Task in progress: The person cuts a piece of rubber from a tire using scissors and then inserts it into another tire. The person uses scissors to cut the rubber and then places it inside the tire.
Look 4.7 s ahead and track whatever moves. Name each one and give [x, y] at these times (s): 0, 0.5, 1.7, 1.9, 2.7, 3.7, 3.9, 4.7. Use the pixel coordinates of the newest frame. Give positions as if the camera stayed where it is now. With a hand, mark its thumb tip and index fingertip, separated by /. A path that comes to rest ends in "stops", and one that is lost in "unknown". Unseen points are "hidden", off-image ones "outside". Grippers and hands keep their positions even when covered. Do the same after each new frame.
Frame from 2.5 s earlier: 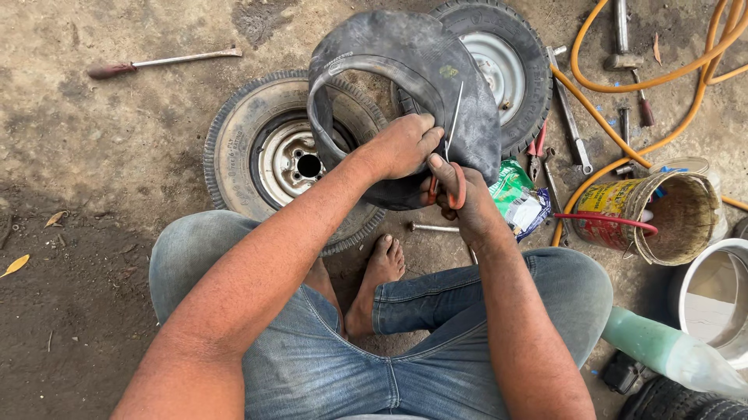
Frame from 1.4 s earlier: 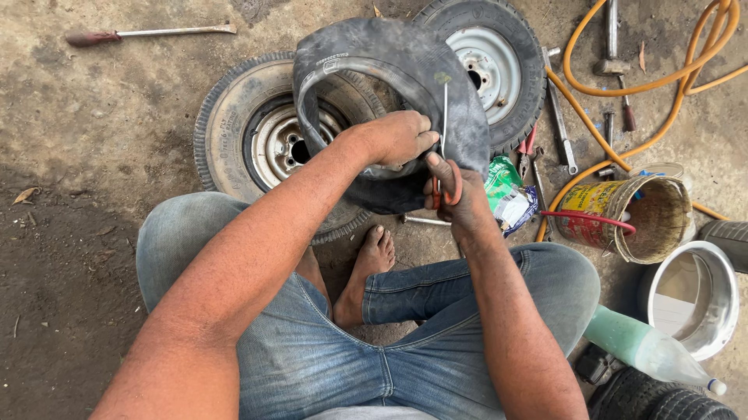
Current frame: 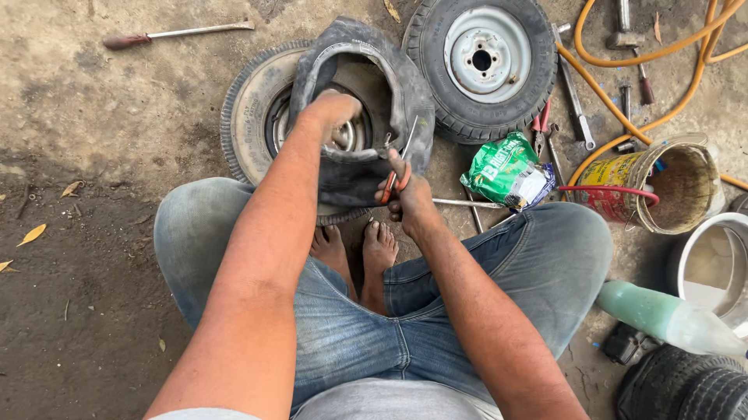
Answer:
black rubber inner tube: [397, 99] [388, 99] [393, 93] [393, 89] [388, 92] [393, 94] [390, 92] [389, 83]
orange-handled scissors: [400, 163] [386, 161] [400, 150] [401, 146] [399, 148] [408, 144] [406, 144] [408, 138]
left hand: [364, 106]/[348, 96] [365, 171]/[365, 137] [366, 157]/[374, 154] [367, 158]/[375, 152] [362, 165]/[368, 156] [369, 162]/[374, 161] [369, 161]/[374, 162] [383, 158]/[379, 157]
right hand: [394, 152]/[386, 186] [386, 149]/[372, 180] [394, 143]/[388, 175] [397, 139]/[385, 174] [390, 139]/[389, 173] [411, 133]/[396, 168] [416, 132]/[395, 173] [405, 131]/[392, 166]

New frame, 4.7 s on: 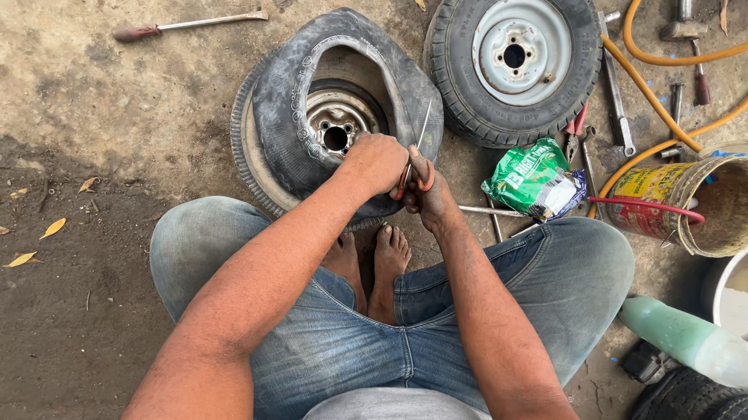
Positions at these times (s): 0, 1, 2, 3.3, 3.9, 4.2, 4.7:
orange-handled scissors: [417, 154] [413, 153] [409, 152] stops
left hand: [390, 171]/[386, 171] [395, 178]/[383, 182] [389, 191]/[382, 194] [378, 160]/[373, 164] [375, 171]/[365, 177] [376, 171]/[366, 175] [376, 178]/[368, 181]
right hand: [414, 148]/[399, 182] [409, 146]/[409, 182] [399, 151]/[407, 180] [400, 147]/[394, 179] stops

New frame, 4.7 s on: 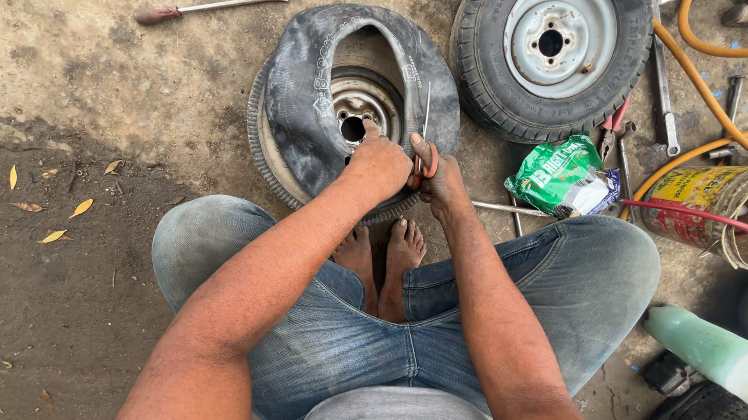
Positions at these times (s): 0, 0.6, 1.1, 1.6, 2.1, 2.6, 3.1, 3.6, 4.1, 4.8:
black rubber inner tube: [414, 87] [412, 88] [416, 91] [409, 91] [405, 86] [400, 83] [335, 78] [336, 89] stops
orange-handled scissors: [423, 145] [423, 145] [424, 153] [420, 149] [422, 148] [423, 139] [435, 141] [427, 146] [428, 146] [438, 137]
left hand: [393, 172]/[384, 174] [388, 181]/[382, 181] [378, 170]/[377, 160] [396, 176]/[389, 172] [399, 178]/[393, 176] [395, 177]/[389, 174] [400, 143]/[397, 143] [401, 168]/[395, 160] [400, 164]/[394, 162] [397, 162]/[393, 162]
right hand: [415, 137]/[416, 167] [413, 138]/[419, 171] [414, 148]/[413, 180] [408, 146]/[409, 174] [409, 143]/[417, 173] [409, 139]/[419, 167] [435, 128]/[418, 161] [428, 134]/[411, 168] [426, 133]/[417, 165] [427, 127]/[422, 161]

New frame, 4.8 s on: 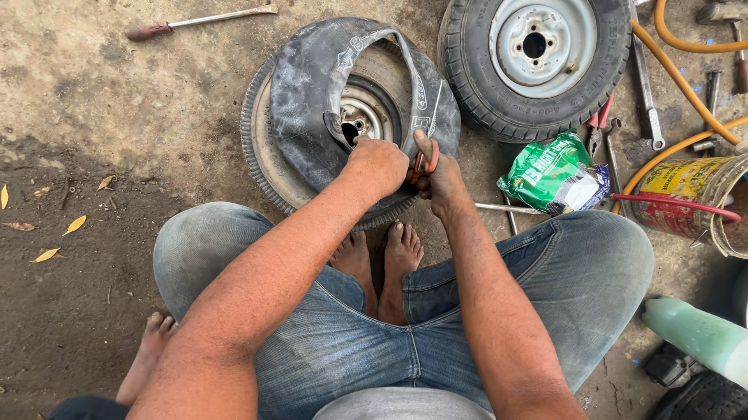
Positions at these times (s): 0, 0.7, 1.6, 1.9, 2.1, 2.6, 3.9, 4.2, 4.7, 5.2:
black rubber inner tube: [327, 96] [308, 90] [320, 95] [319, 95] [320, 95] [335, 91] [431, 44] [423, 47] [423, 49] [422, 27]
orange-handled scissors: [429, 142] [407, 154] [421, 143] [421, 143] [417, 148] [434, 155] [479, 142] [481, 134] stops
left hand: [390, 169]/[386, 169] [361, 157]/[360, 145] [379, 164]/[385, 166] [379, 169]/[387, 170] [375, 171]/[386, 173] [402, 145]/[403, 142] [460, 100]/[462, 94] [464, 107]/[462, 104] [460, 111]/[454, 110] [461, 72]/[440, 81]
right hand: [417, 133]/[415, 166] [396, 144]/[395, 174] [414, 134]/[406, 167] [412, 135]/[405, 171] [405, 142]/[404, 176] [421, 150]/[423, 163] [456, 158]/[465, 154] [453, 154]/[465, 142] [453, 153]/[474, 147] [455, 154]/[460, 148]

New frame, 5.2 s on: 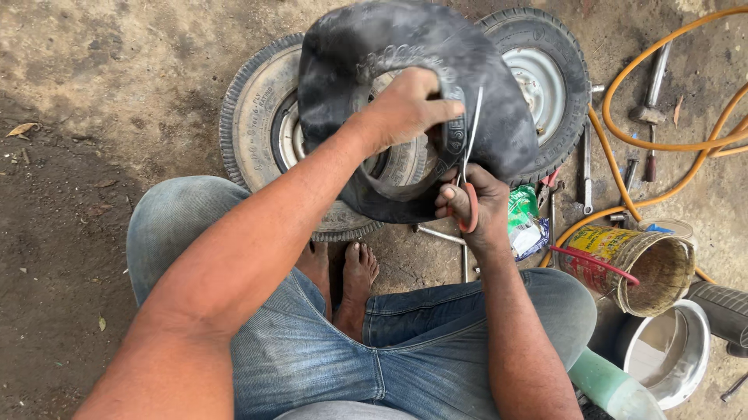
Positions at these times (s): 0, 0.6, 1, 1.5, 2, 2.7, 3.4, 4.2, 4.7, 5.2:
black rubber inner tube: [438, 64] [443, 75] [428, 70] [433, 75] [439, 34] [427, 45] [430, 44] [427, 47] stops
orange-handled scissors: [464, 173] [455, 178] [457, 172] [451, 175] [451, 165] [451, 169] [448, 169] [455, 165] stops
left hand: [464, 114]/[442, 117] [451, 135]/[424, 134] [456, 134]/[427, 128] [448, 150]/[420, 138] [452, 104]/[441, 92] [442, 121]/[429, 118] [450, 115]/[445, 117] [446, 121]/[441, 122] [445, 127]/[433, 127] [444, 141]/[433, 136]
right hand: [442, 186]/[445, 181] [431, 186]/[438, 188] [431, 183]/[443, 180] [421, 182]/[444, 179] [430, 171]/[430, 168] [422, 173]/[439, 174] [421, 184]/[426, 188] [428, 175]/[441, 193] [430, 175]/[449, 190] [426, 172]/[455, 178]

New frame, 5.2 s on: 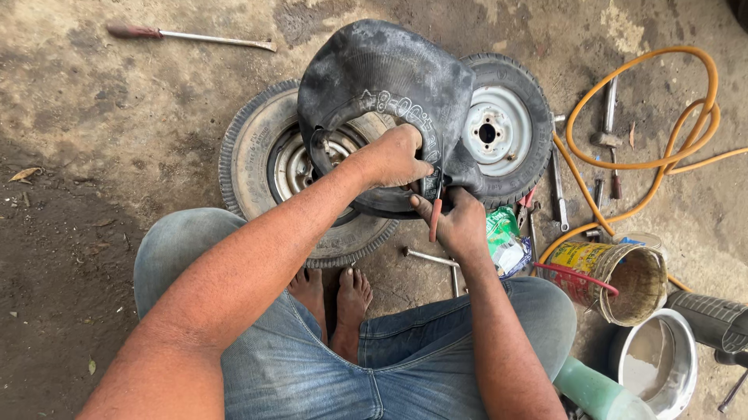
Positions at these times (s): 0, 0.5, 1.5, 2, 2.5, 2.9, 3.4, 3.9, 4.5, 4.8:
black rubber inner tube: [403, 93] [392, 94] [402, 103] [427, 100] [406, 93] [403, 96] [404, 101] [401, 107] [426, 101] [422, 105]
left hand: [425, 172]/[415, 168] [424, 162]/[409, 154] [424, 166]/[400, 165] [435, 128]/[425, 140] [428, 160]/[410, 162] [426, 165]/[405, 166] [422, 179]/[400, 170] [426, 183]/[416, 181] [444, 159]/[415, 165] [441, 166]/[408, 162]
right hand: [411, 201]/[438, 205] [406, 209]/[439, 215] [405, 205]/[432, 217] [409, 204]/[418, 216] [402, 209]/[424, 222] [407, 205]/[427, 220] [402, 212]/[421, 213] [413, 205]/[419, 214] [415, 208]/[419, 212] [409, 211]/[430, 204]

